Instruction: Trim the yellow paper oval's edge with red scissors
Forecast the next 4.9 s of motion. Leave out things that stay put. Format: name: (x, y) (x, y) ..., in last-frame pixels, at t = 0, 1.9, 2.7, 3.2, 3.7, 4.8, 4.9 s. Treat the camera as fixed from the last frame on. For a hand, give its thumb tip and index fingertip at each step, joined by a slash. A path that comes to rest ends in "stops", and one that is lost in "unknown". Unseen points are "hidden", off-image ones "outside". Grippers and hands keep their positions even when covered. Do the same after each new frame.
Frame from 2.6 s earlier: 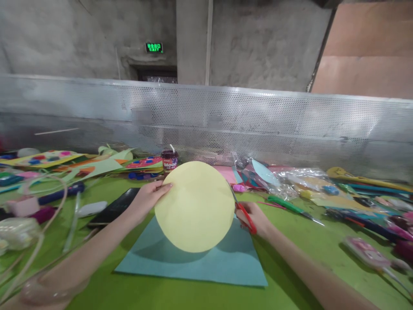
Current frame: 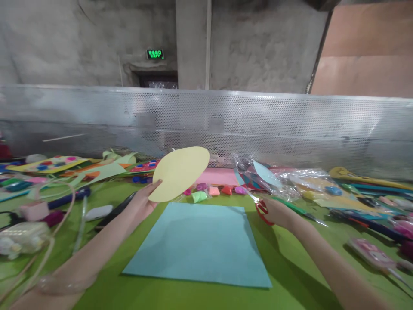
yellow paper oval: (179, 173) (187, 179) (196, 203) (196, 213) (201, 237) (206, 206) (206, 205)
red-handled scissors: (259, 206) (267, 212) (266, 207) (268, 202) (248, 201) (251, 204) (252, 203)
large blue paper sheet: (201, 242) outside (221, 234) stops
left hand: (163, 181)/(165, 180) (167, 184)/(172, 182) (173, 185)/(176, 184) (176, 189)/(181, 188) (190, 193)/(192, 194) (190, 189)/(190, 193) (190, 189)/(190, 192)
right hand: (262, 213)/(264, 213) (328, 270)/(320, 264) (270, 209)/(274, 217) (269, 204)/(275, 212) (240, 200)/(240, 201) (242, 202)/(246, 205) (244, 202)/(249, 207)

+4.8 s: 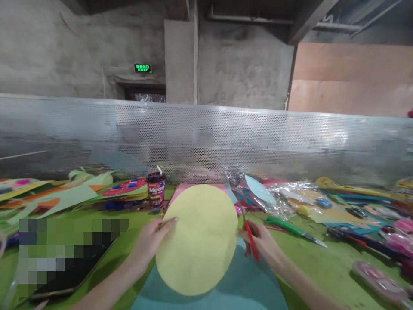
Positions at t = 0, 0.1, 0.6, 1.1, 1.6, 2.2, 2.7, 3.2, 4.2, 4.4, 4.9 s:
yellow paper oval: (197, 239) (196, 238) (197, 239) (197, 240) (197, 239) (196, 239) (195, 239) (195, 237) (195, 237) (195, 240) (205, 265)
left hand: (177, 219)/(177, 222) (177, 219)/(176, 222) (175, 218)/(176, 224) (176, 219)/(176, 224) (176, 218)/(176, 223) (174, 217)/(176, 221) (175, 218)/(176, 221) (173, 217)/(175, 217) (172, 217)/(175, 219) (176, 220)/(177, 223) (185, 230)/(189, 230)
right hand: (239, 231)/(244, 233) (241, 230)/(247, 235) (240, 238)/(242, 243) (239, 239)/(241, 244) (239, 240)/(241, 246) (237, 239)/(243, 245) (238, 238)/(244, 247) (237, 239)/(242, 246) (236, 236)/(245, 245) (239, 228)/(246, 236) (237, 230)/(243, 232)

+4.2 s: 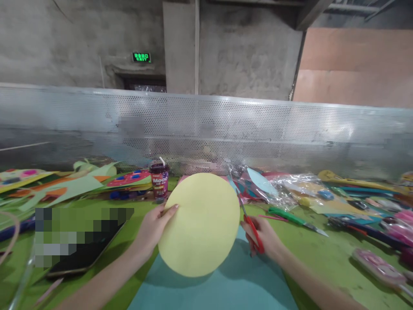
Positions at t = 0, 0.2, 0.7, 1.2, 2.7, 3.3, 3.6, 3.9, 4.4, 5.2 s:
yellow paper oval: (199, 225) (199, 228) (209, 250) (204, 223) (201, 215) stops
red-handled scissors: (249, 224) (253, 219) (255, 215) (253, 217) (248, 226) stops
left hand: (177, 205)/(179, 207) (180, 208)/(182, 211) (190, 218)/(193, 218) (180, 208)/(181, 211) (176, 206)/(178, 206) stops
right hand: (239, 224)/(248, 233) (242, 217)/(249, 225) (240, 218)/(246, 220) (247, 217)/(253, 227) (242, 228)/(246, 237) (242, 228)/(247, 238) stops

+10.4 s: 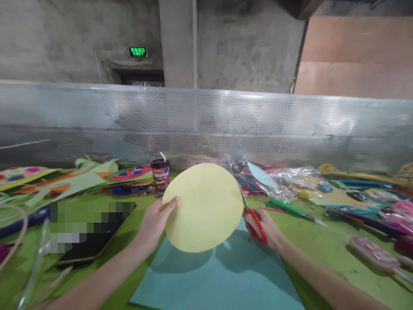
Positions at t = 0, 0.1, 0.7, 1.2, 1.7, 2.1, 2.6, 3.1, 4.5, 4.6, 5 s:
yellow paper oval: (203, 208) (203, 208) (202, 207) (202, 206) (204, 211) (204, 211) (203, 211) (203, 211) (203, 214) (203, 214) (204, 217)

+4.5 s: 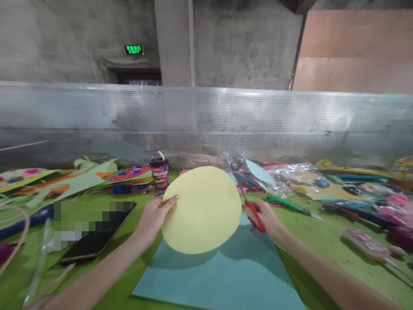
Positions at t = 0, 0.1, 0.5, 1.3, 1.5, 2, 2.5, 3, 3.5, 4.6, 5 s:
yellow paper oval: (201, 210) (202, 211) (203, 213) (202, 212) (202, 213) (203, 215) (202, 214) (200, 213) (202, 212) (200, 212) (209, 237)
left hand: (178, 197)/(179, 200) (179, 197)/(180, 200) (179, 199)/(181, 198) (179, 198)/(180, 198) (179, 198)/(181, 199) (180, 199)/(181, 200) (180, 199)/(180, 200) (179, 198)/(179, 199) (180, 198)/(180, 200) (178, 199)/(179, 200) (189, 210)/(191, 209)
right hand: (243, 206)/(249, 217) (242, 207)/(249, 216) (242, 211)/(247, 218) (245, 209)/(251, 217) (244, 207)/(252, 216) (243, 210)/(249, 218) (243, 209)/(249, 219) (244, 210)/(250, 218) (242, 206)/(249, 214) (243, 202)/(243, 202) (239, 206)/(237, 202)

